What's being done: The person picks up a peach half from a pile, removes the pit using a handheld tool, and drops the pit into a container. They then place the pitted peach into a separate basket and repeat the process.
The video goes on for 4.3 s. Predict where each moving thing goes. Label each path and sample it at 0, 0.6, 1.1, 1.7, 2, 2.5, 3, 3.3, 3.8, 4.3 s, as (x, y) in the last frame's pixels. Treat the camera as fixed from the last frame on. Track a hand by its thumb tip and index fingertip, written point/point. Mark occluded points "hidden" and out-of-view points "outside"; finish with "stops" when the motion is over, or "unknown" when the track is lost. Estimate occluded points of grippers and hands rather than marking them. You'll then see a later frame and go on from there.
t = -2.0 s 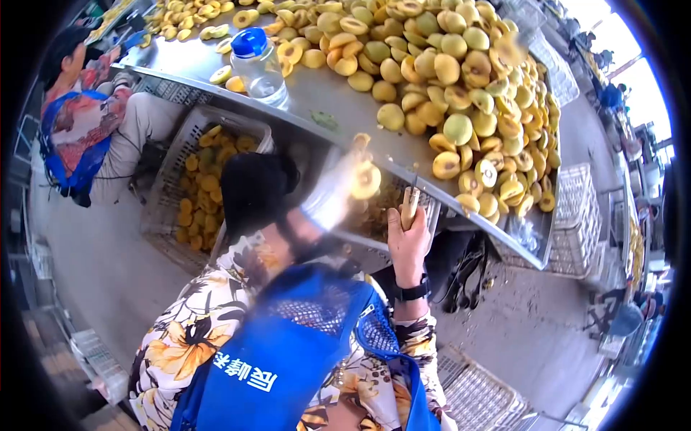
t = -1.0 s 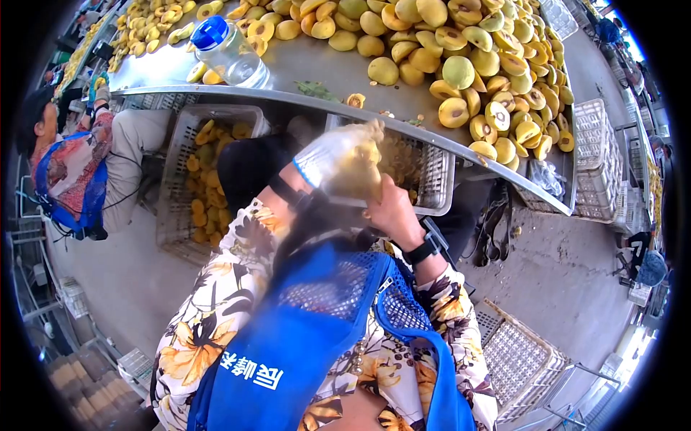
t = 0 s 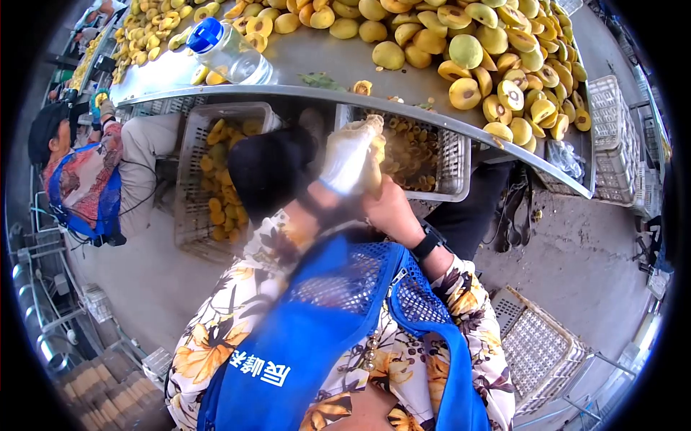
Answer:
wooden-handled pitting tool: (374, 176) (372, 179) (369, 181) (377, 168) (389, 169) (445, 191) (488, 177) (496, 132) (421, 140) (416, 145)
yellow peach half: (375, 149) (375, 150) (375, 149) (326, 125) hidden hidden hidden hidden hidden hidden
yellow peach half: (464, 94) (464, 94) (464, 94) (464, 94) (464, 94) (464, 94) (472, 103) (475, 112) (402, 114) (413, 120)
left hand: (375, 123)/(381, 128) (373, 122)/(381, 131) (371, 118)/(380, 131) (309, 98)/(326, 110) (239, 93)/(234, 86) (468, 97)/(457, 91) (477, 94)/(467, 94) (468, 108)/(459, 95) (390, 91)/(402, 97) (413, 114)/(404, 102)
right hand: (366, 194)/(373, 187) (360, 202)/(357, 198) (356, 206)/(355, 197) (360, 192)/(361, 188) (377, 186)/(386, 183) (426, 201)/(431, 194) (468, 181)/(470, 178) (476, 134)/(480, 129) (414, 152)/(424, 140) (404, 170)/(417, 166)

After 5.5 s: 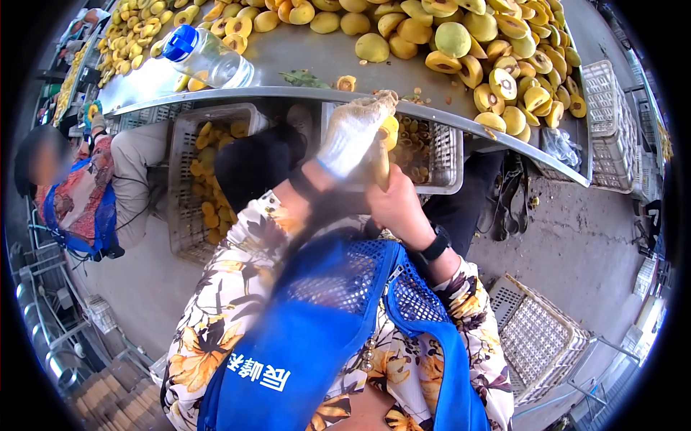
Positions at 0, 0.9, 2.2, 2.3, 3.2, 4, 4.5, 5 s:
wooden-handled pitting tool: (381, 165) (375, 174) (434, 199) (445, 190) (367, 139) (418, 113) (406, 115) (379, 133)
yellow peach half: (387, 131) (361, 131) hidden hidden hidden hidden hidden hidden
yellow peach half: (371, 47) (371, 47) (371, 47) (353, 22) (370, 35) (388, 116) (371, 106) (366, 103)
left hand: (387, 109)/(393, 107) (347, 98)/(371, 116) (386, 66)/(383, 54) (388, 52)/(384, 39) (337, 21)/(371, 26) (371, 111)/(383, 87) (344, 78)/(367, 84) (335, 76)/(362, 84)
right hand: (370, 184)/(377, 177) (358, 194)/(361, 187) (416, 217)/(428, 206) (427, 204)/(438, 194) (346, 164)/(358, 129) (393, 123)/(398, 114) (386, 117)/(395, 111) (380, 160)/(387, 145)

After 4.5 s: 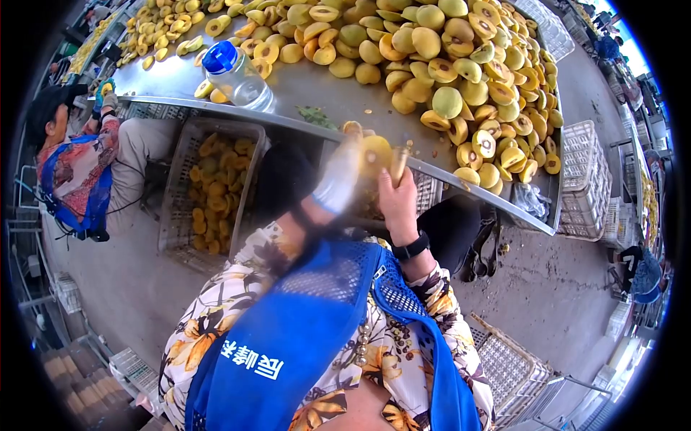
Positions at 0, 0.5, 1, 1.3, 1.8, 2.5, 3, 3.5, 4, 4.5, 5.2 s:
wooden-handled pitting tool: (398, 165) (375, 176) (377, 180) (368, 184) (368, 188) (362, 189) (367, 193) (425, 199) (396, 166) (386, 179) (377, 185)
greenish-yellow peach half: (447, 101) (447, 101) (447, 101) (447, 101) (447, 101) (447, 101) (447, 101) (450, 109) (382, 149) (387, 158) (379, 159)
left hand: (357, 129)/(372, 135) (349, 125)/(368, 134) (373, 142)/(378, 139) (364, 137)/(370, 139) (370, 142)/(376, 145) (357, 136)/(363, 144) (350, 93)/(339, 82) (463, 98)/(461, 95) (392, 144)/(392, 134) (384, 137)/(400, 141) (380, 147)/(384, 151)
right hand: (382, 164)/(390, 160) (372, 198)/(379, 187) (366, 195)/(372, 185) (359, 198)/(363, 189) (356, 206)/(355, 201) (353, 209)/(347, 203) (365, 209)/(371, 205) (413, 210)/(421, 211) (387, 189)/(399, 182) (378, 202)/(389, 194) (363, 199)/(360, 194)

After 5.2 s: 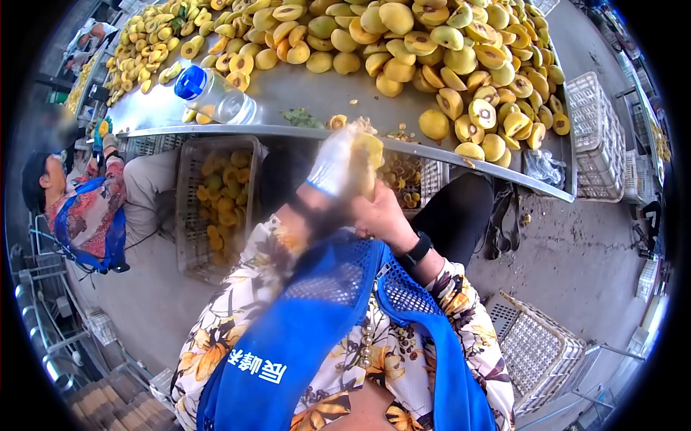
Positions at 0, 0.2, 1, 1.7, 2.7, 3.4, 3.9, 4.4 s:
wooden-handled pitting tool: (367, 181) (366, 183) (356, 186) (347, 183) (450, 192) (380, 179) (372, 187) (361, 192)
greenish-yellow peach half: (368, 152) (370, 151) (362, 156) (346, 153) hidden hidden hidden hidden
yellow peach half: (434, 124) (434, 124) (434, 124) (434, 124) (443, 123) (360, 153) (363, 164) (361, 162)
left hand: (364, 139)/(370, 143) (363, 134)/(370, 134) (347, 130)/(357, 134) (330, 125)/(343, 134) (445, 130)/(443, 122) (361, 139)/(356, 122) (364, 154)/(370, 158) (357, 147)/(361, 143)
right hand: (354, 198)/(352, 192) (354, 197)/(359, 186) (342, 204)/(348, 190) (339, 204)/(337, 197) (430, 202)/(433, 198) (380, 193)/(386, 187) (378, 208)/(384, 198) (351, 208)/(355, 198)

